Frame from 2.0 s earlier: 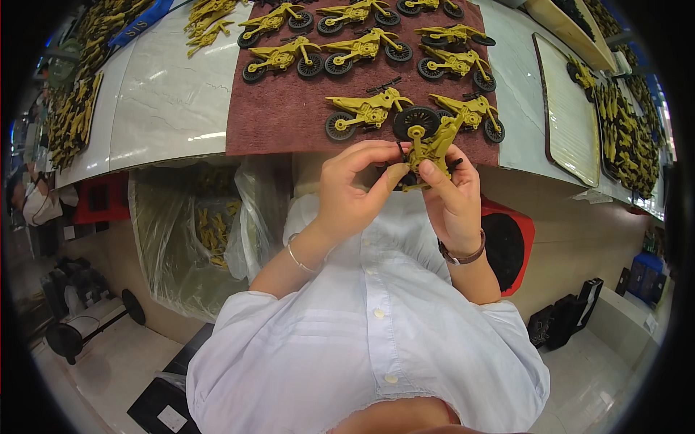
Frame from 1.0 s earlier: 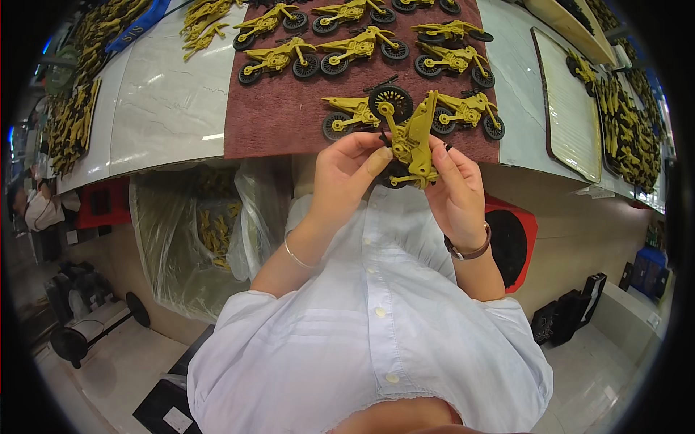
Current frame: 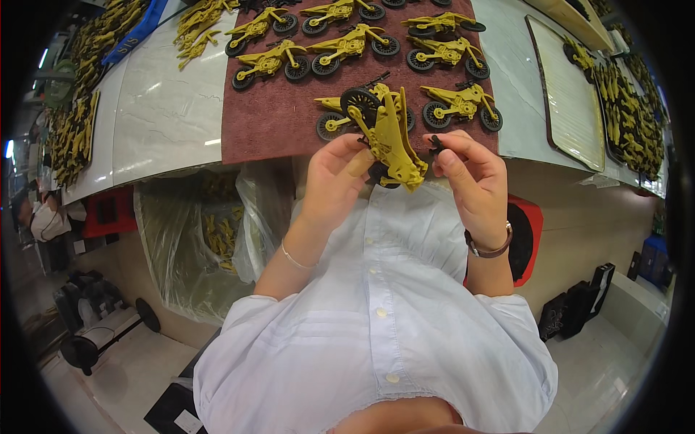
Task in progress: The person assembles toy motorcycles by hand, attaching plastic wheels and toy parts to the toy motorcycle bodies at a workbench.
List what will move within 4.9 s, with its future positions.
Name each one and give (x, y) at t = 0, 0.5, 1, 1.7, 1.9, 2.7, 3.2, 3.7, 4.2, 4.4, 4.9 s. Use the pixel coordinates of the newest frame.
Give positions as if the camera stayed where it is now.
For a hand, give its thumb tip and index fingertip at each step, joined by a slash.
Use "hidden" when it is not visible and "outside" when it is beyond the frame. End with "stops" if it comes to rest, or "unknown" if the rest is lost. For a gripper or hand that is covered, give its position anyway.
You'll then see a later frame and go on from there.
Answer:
yellow toy motorcycle: (389, 139) (386, 138) (384, 138) (410, 151) (408, 150) (411, 150) (408, 153) stops
left hand: (368, 153)/(371, 141) (366, 152)/(363, 140) (365, 160)/(362, 145) (387, 168)/(382, 157) (385, 165)/(382, 154) stops
right hand: (444, 158)/(432, 142) (429, 161)/(425, 149) (422, 156)/(429, 143) (422, 130)/(426, 105) (423, 130)/(425, 107) (416, 162)/(427, 109) (427, 144)/(434, 131) (425, 135)/(427, 127) (424, 133)/(430, 128) (424, 136)/(434, 111) (413, 156)/(414, 129)

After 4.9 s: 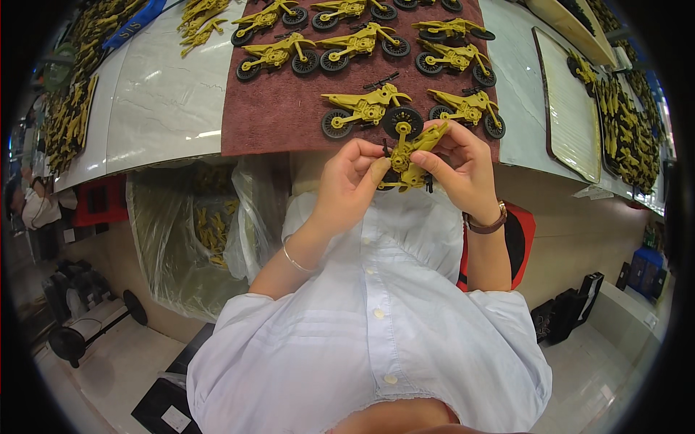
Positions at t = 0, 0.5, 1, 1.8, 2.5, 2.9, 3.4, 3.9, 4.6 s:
yellow toy motorcycle: (410, 155) (411, 155) (407, 166) (409, 186) (396, 174) (398, 172) (389, 158) stops
left hand: (387, 163)/(384, 155) (387, 169)/(384, 154) (399, 179)/(394, 158) (404, 205)/(411, 174) (388, 190)/(390, 163) (395, 189)/(393, 162) (385, 176)/(385, 141) (394, 182)/(387, 144) (392, 178)/(394, 138)
right hand: (418, 158)/(420, 132) (424, 168)/(425, 133) (413, 181)/(411, 155) (417, 196)/(417, 167) (415, 187)/(420, 155) (416, 183)/(417, 154) (407, 188)/(423, 132) (402, 178)/(419, 156) (466, 138)/(489, 112)

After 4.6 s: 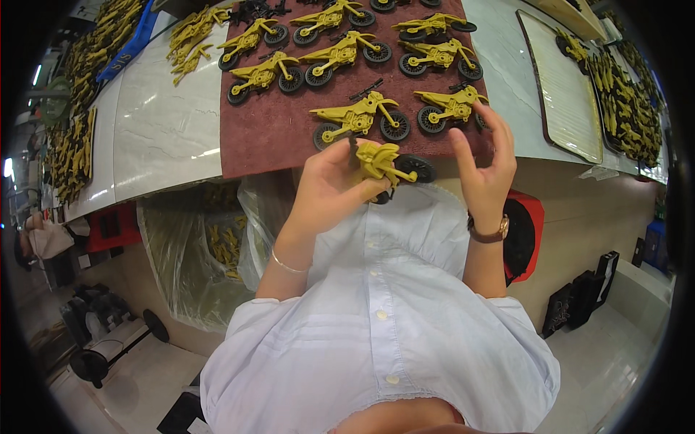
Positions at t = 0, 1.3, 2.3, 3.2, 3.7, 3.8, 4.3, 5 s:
yellow toy motorcycle: (382, 165) (434, 116) (570, 94) (582, 101) (583, 104) (583, 103) (573, 101) (571, 98)
yellow toy motorcycle: (358, 117) (425, 99) (565, 80) (576, 87) (578, 89) (578, 87) (567, 85) (565, 83)
yellow toy motorcycle: (452, 106) (451, 75) (574, 67) hidden hidden hidden (567, 71) (565, 70)
yellow toy motorcycle: (440, 56) (446, 61) hidden hidden hidden hidden (560, 59) (559, 58)
white ribbed tray: (563, 90) (563, 90) (563, 90) (563, 90) (563, 90) (563, 90) (544, 110) (547, 111)
left hand: (384, 187)/(381, 148) (410, 130)/(423, 81) (557, 99)/(549, 74) (575, 105)/(579, 73) (581, 110)/(583, 65) (579, 100)/(579, 59) (528, 40)/(529, 28) (533, 33)/(541, 35)
right hand: (455, 138)/(476, 108) (462, 108)/(469, 78) (509, 147)/(522, 125) (507, 145)/(523, 124) (508, 147)/(524, 125) (510, 147)/(526, 125) (562, 108)/(595, 109) (558, 102)/(596, 104)

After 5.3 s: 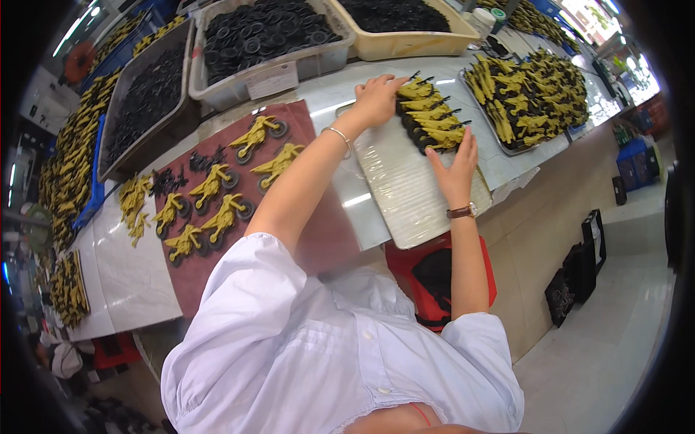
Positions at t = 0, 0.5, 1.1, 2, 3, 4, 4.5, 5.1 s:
yellow toy motorcycle: (226, 216) (226, 216) (226, 216) (216, 238) (466, 197) (471, 190) (466, 187) (466, 187)
yellow toy motorcycle: (213, 184) (209, 187) (204, 189) (201, 166) hidden (460, 160) stops
yellow toy motorcycle: (279, 164) (279, 164) (268, 175) (233, 221) (470, 184) (464, 176) stops
yellow toy motorcycle: (256, 136) (261, 129) (207, 179) (209, 156) (466, 156) (453, 147) stops
left hand: (389, 98)/(404, 85) (264, 131)/(248, 117) (209, 189)/(204, 178) (209, 180)/(206, 158) (461, 171)/(456, 149) (456, 183)/(433, 157) (439, 201)/(428, 167) (201, 249)/(189, 230)
right hand: (430, 152)/(471, 128) (326, 155)/(335, 125) (273, 181)/(276, 147) (234, 246)/(234, 179) (468, 212)/(491, 163) (477, 193)/(493, 158) (472, 201)/(496, 166) (442, 209)/(468, 193)

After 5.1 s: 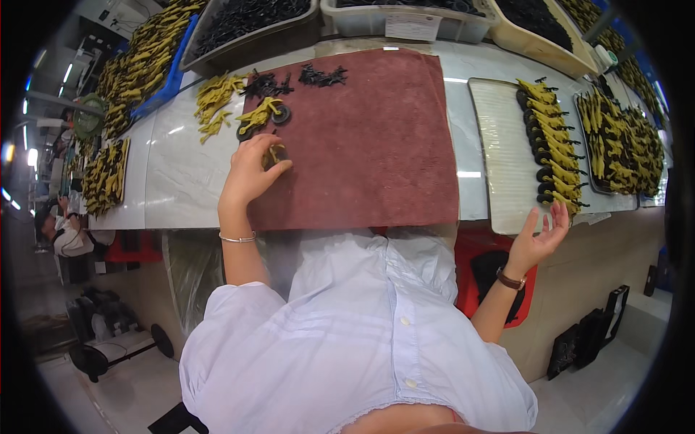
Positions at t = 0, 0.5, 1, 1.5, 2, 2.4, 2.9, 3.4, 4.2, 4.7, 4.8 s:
yellow toy motorcycle: (268, 155) (294, 150) (545, 216) (564, 221) (569, 217) stops
yellow toy motorcycle: (261, 115) (261, 115) (261, 115) (261, 115) (261, 115) (261, 115) (263, 122) (487, 84) (494, 74) stops
left hand: (285, 163)/(277, 140) (303, 176)/(295, 151) (462, 209)/(477, 176) (400, 186)/(408, 163) (399, 188)/(403, 165) (333, 139)/(330, 117) (268, 121)/(260, 100) (488, 95)/(488, 67) (495, 81)/(483, 60) (498, 85)/(489, 71) (495, 84)/(489, 70)
right hand: (536, 211)/(562, 206) (448, 206)/(468, 183) (546, 232)/(554, 216) (573, 227)/(578, 214) (564, 205)/(601, 203) (557, 187)/(595, 191) (557, 214)/(587, 224) (534, 232)/(566, 241) (500, 229)/(540, 230) unknown

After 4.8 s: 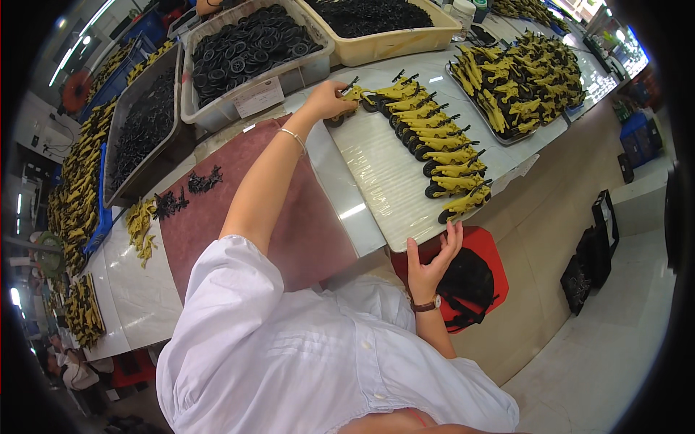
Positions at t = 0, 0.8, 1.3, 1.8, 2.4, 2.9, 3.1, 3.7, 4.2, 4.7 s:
white ribbed tray: (404, 170) (406, 166) (411, 156) (412, 145) (426, 137) stops
handful of yellow plastic parts: hidden hidden hidden hidden hidden (270, 355) (280, 359) (278, 367) (183, 380) (204, 274)
left hand: (356, 107)/(349, 95) (353, 108)/(335, 85) (366, 142)/(347, 130) (285, 196)/(275, 164) (247, 360)/(237, 372) (276, 336)/(261, 346) (278, 338)/(270, 344) (283, 350)/(269, 356) (195, 371)/(172, 391) (215, 289)/(205, 242)

